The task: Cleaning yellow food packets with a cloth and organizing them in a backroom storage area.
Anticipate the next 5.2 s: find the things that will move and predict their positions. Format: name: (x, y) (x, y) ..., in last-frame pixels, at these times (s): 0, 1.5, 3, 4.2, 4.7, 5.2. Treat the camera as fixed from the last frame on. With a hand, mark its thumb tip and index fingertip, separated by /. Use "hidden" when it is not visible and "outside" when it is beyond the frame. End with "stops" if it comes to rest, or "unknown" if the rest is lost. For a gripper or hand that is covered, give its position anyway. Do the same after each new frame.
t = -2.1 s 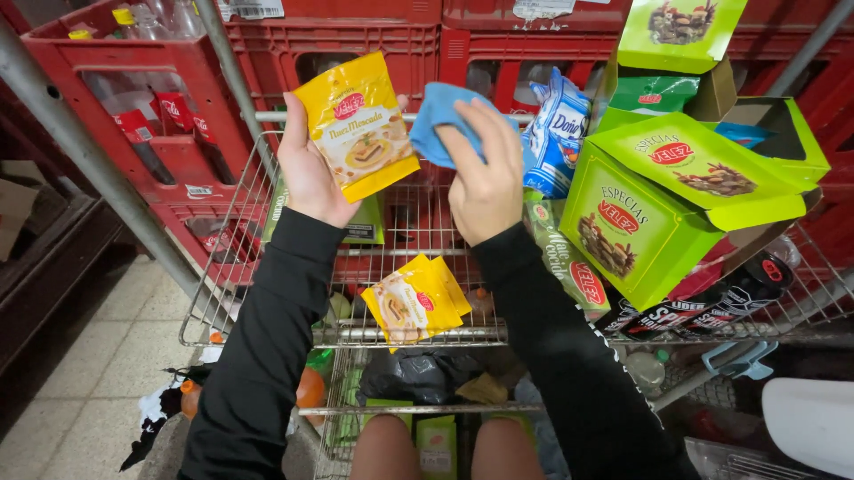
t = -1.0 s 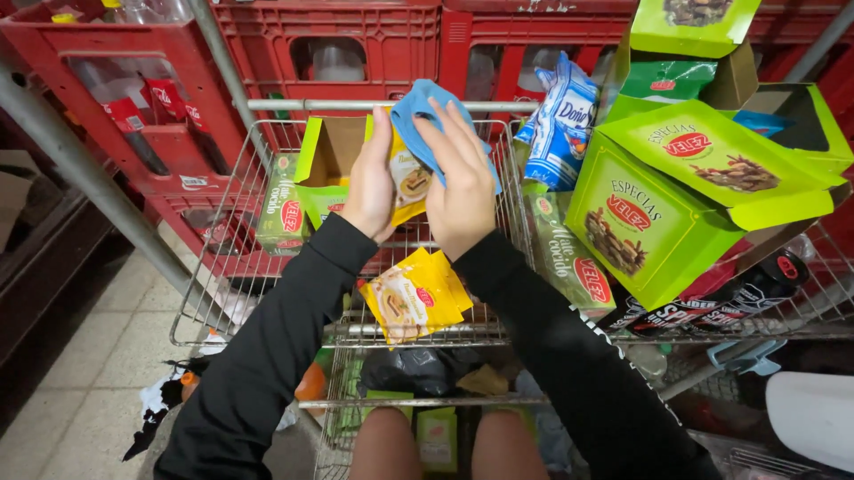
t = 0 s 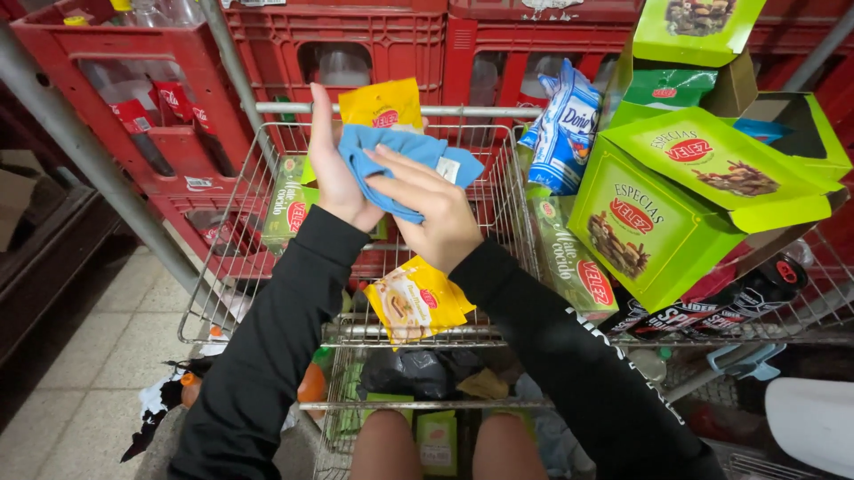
yellow spice packet: (384, 131) (357, 121) (411, 153) (363, 116) (350, 115) (386, 134)
blue cleaning cloth: (400, 167) (463, 128) (421, 153) (408, 165) (440, 136) (441, 186)
left hand: (317, 94)/(387, 106) (273, 86)/(360, 71) (339, 106)/(403, 135) (307, 92)/(380, 77) (283, 89)/(355, 64) (327, 100)/(386, 91)
right hand: (390, 210)/(366, 183) (464, 156)/(444, 132) (405, 184)/(392, 173) (399, 205)/(386, 200) (468, 169)/(447, 136) (468, 140)/(452, 138)

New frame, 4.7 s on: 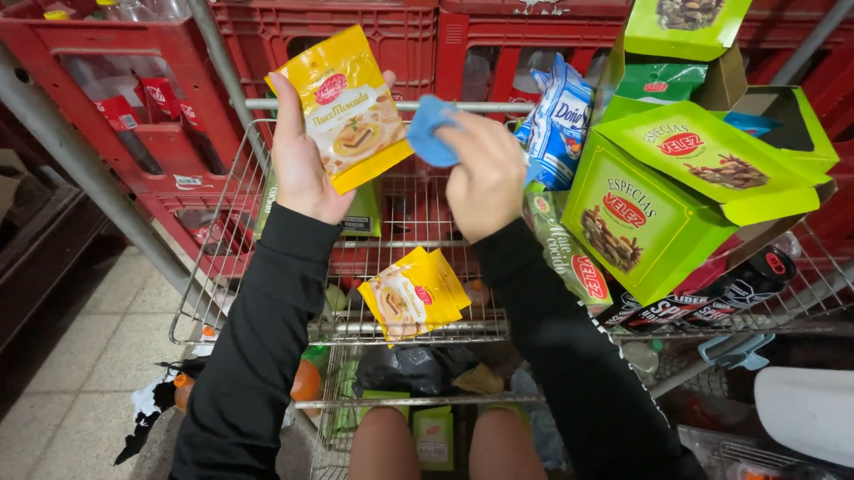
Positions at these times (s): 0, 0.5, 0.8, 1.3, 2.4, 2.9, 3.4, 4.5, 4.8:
yellow spice packet: (343, 109) (380, 129) (391, 133) (381, 106) (343, 106) (348, 117) (370, 131) (414, 154) (409, 168)
blue cleaning cloth: (435, 131) (436, 182) (437, 189) (426, 122) (402, 155) (431, 132) (439, 116) (421, 147) (429, 133)
left hand: (273, 82)/(348, 56) (319, 93)/(380, 85) (331, 101)/(378, 105) (364, 106)/(385, 84) (282, 91)/(342, 53) (294, 91)/(365, 61) (327, 94)/(371, 64) (340, 117)/(413, 107) (376, 111)/(428, 110)
right hand: (464, 165)/(442, 130) (464, 135)/(448, 133) (432, 148)/(432, 127) (429, 147)/(420, 118) (395, 198)/(374, 179) (437, 169)/(422, 152) (440, 153)/(426, 144) (399, 174)/(379, 141) (421, 153)/(406, 114)

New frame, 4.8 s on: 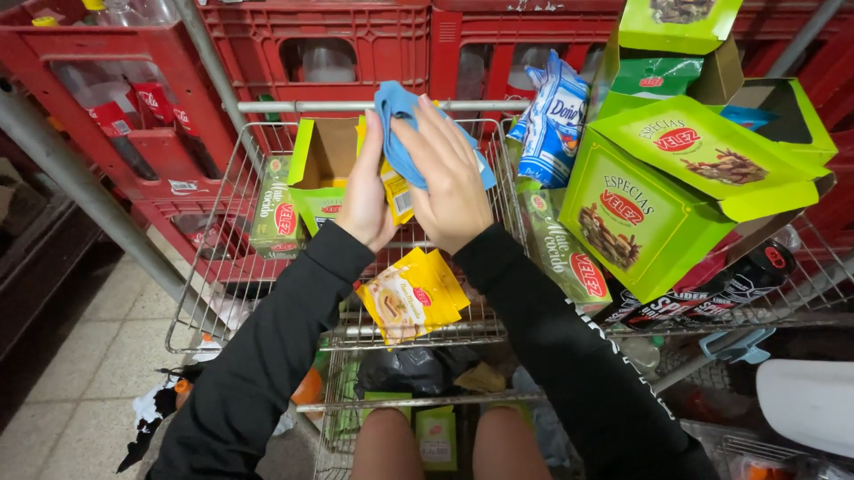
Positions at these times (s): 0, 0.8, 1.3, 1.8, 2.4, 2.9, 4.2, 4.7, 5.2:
yellow spice packet: (398, 171) (378, 146) (369, 139) (341, 114) (349, 130) (389, 151) (383, 157) (366, 143) (358, 139)
blue cleaning cloth: (416, 136) (403, 126) (385, 150) (392, 164) (429, 146) (455, 121) (380, 184) (380, 193) (414, 181)
left hand: (363, 116)/(415, 113) (320, 104)/(380, 93) (311, 106)/(375, 87) (274, 97)/(346, 64) (277, 101)/(357, 70) (350, 112)/(410, 111) (310, 107)/(393, 104) (331, 103)/(384, 98) (297, 96)/(364, 73)
right hand: (409, 156)/(392, 118) (410, 159)/(395, 120) (385, 179)/(365, 153) (393, 209)/(365, 187) (424, 173)/(410, 154) (454, 146)/(452, 101) (377, 204)/(351, 166) (389, 218)/(358, 205) (398, 209)/(384, 201)

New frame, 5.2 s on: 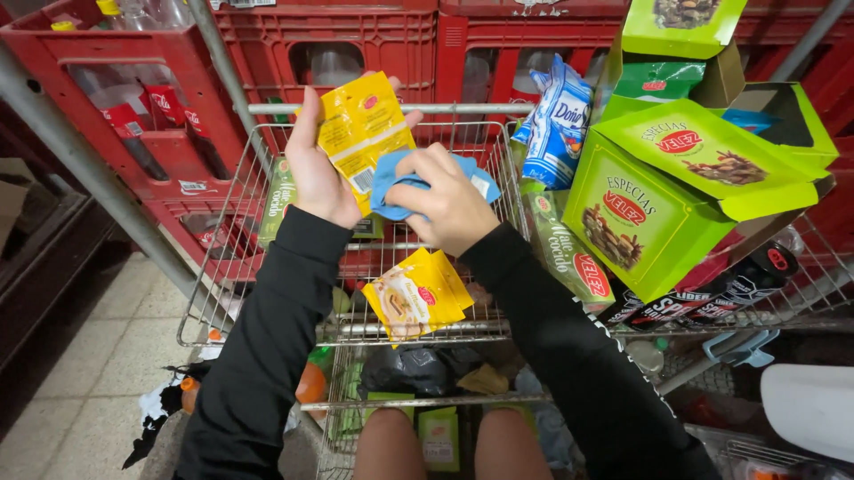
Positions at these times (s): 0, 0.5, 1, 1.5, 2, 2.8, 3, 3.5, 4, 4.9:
yellow spice packet: (366, 139) (366, 138) (373, 135) (396, 148) (406, 179) (403, 157) (390, 151) (397, 143) (405, 164) (412, 169)
blue cleaning cloth: (420, 181) (452, 145) (397, 184) (406, 177) (408, 143) (449, 116) (399, 157) (389, 174) (397, 154) (450, 115)
left hand: (306, 95)/(372, 73) (298, 94)/(368, 71) (312, 99)/(383, 81) (317, 110)/(422, 101) (362, 114)/(418, 125) (344, 92)/(402, 100) (320, 100)/(396, 97) (313, 112)/(419, 110) (344, 107)/(419, 114) (365, 98)/(418, 108)
right hand: (404, 208)/(390, 200) (447, 161)/(437, 148) (379, 219)/(365, 203) (390, 210)/(372, 188) (403, 165)/(388, 141) (446, 136)/(427, 111) (401, 174)/(382, 163) (377, 197)/(360, 166) (393, 175)/(377, 147) (450, 134)/(436, 91)

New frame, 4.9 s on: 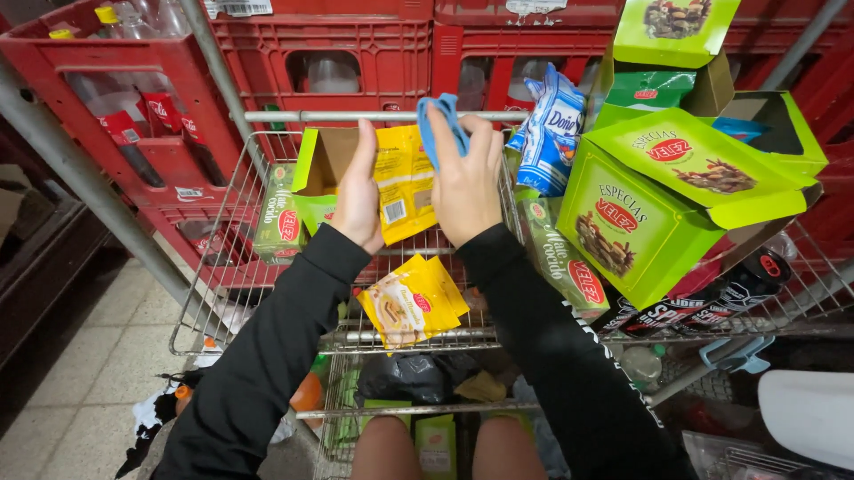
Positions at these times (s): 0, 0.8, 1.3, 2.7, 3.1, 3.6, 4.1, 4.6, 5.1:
yellow spice packet: (407, 181) (374, 151) (387, 158) (407, 181) (379, 165) (364, 143) (391, 158) (402, 194) (409, 193)
blue cleaning cloth: (443, 129) (386, 183) (376, 187) (446, 131) (423, 138) (377, 199) (379, 186) (413, 154) (436, 140)
left hand: (360, 114)/(412, 122) (317, 104)/(374, 96) (312, 131)/(402, 115) (389, 116)/(412, 132) (317, 104)/(382, 105) (282, 115)/(355, 99) (313, 126)/(404, 116) (375, 131)/(418, 137) (405, 131)/(411, 148)
right hand: (443, 147)/(429, 107) (380, 202)/(366, 184) (380, 208)/(358, 181) (448, 155)/(434, 108) (426, 158)/(410, 125) (372, 213)/(353, 206) (386, 204)/(358, 185) (418, 173)/(392, 138) (439, 157)/(420, 115)

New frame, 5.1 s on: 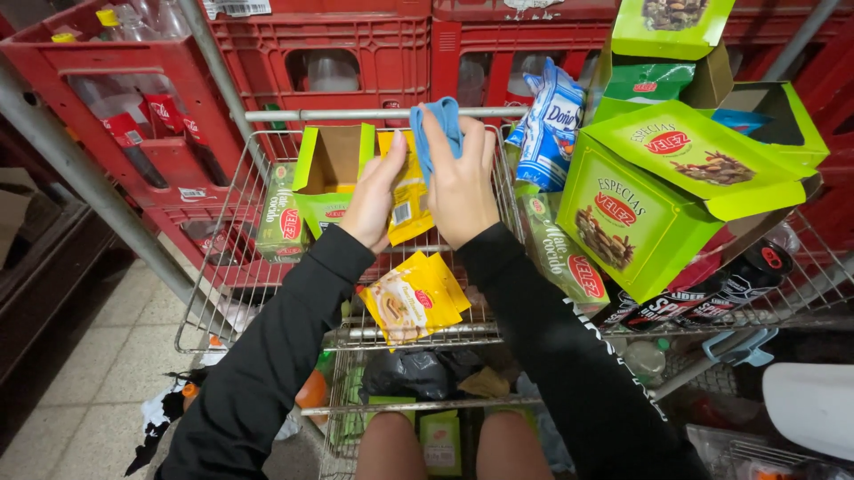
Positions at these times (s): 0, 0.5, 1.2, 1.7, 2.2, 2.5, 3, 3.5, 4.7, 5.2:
yellow spice packet: (410, 187) (408, 178) (368, 137) (350, 140) (358, 144) (386, 137) (396, 187) (404, 161) (382, 142) (374, 131)
blue cleaning cloth: (436, 133) (459, 122) (381, 184) (400, 188) (440, 135) (424, 172) (414, 187) (427, 210) (387, 171) (403, 178)
left hand: (406, 124)/(412, 141) (383, 125)/(418, 132) (315, 102)/(384, 92) (294, 106)/(354, 78) (307, 106)/(361, 76) (379, 108)/(404, 95) (370, 119)/(387, 107) (363, 110)/(365, 114) (354, 128)/(369, 124) (341, 114)/(354, 109)
right hand: (440, 150)/(421, 108) (460, 156)/(450, 97) (371, 206)/(349, 184) (401, 214)/(375, 191) (449, 166)/(437, 136) (434, 167)/(435, 130) (390, 171)/(403, 140) (424, 139)/(429, 119) (402, 177)/(382, 161) (405, 186)/(375, 180)

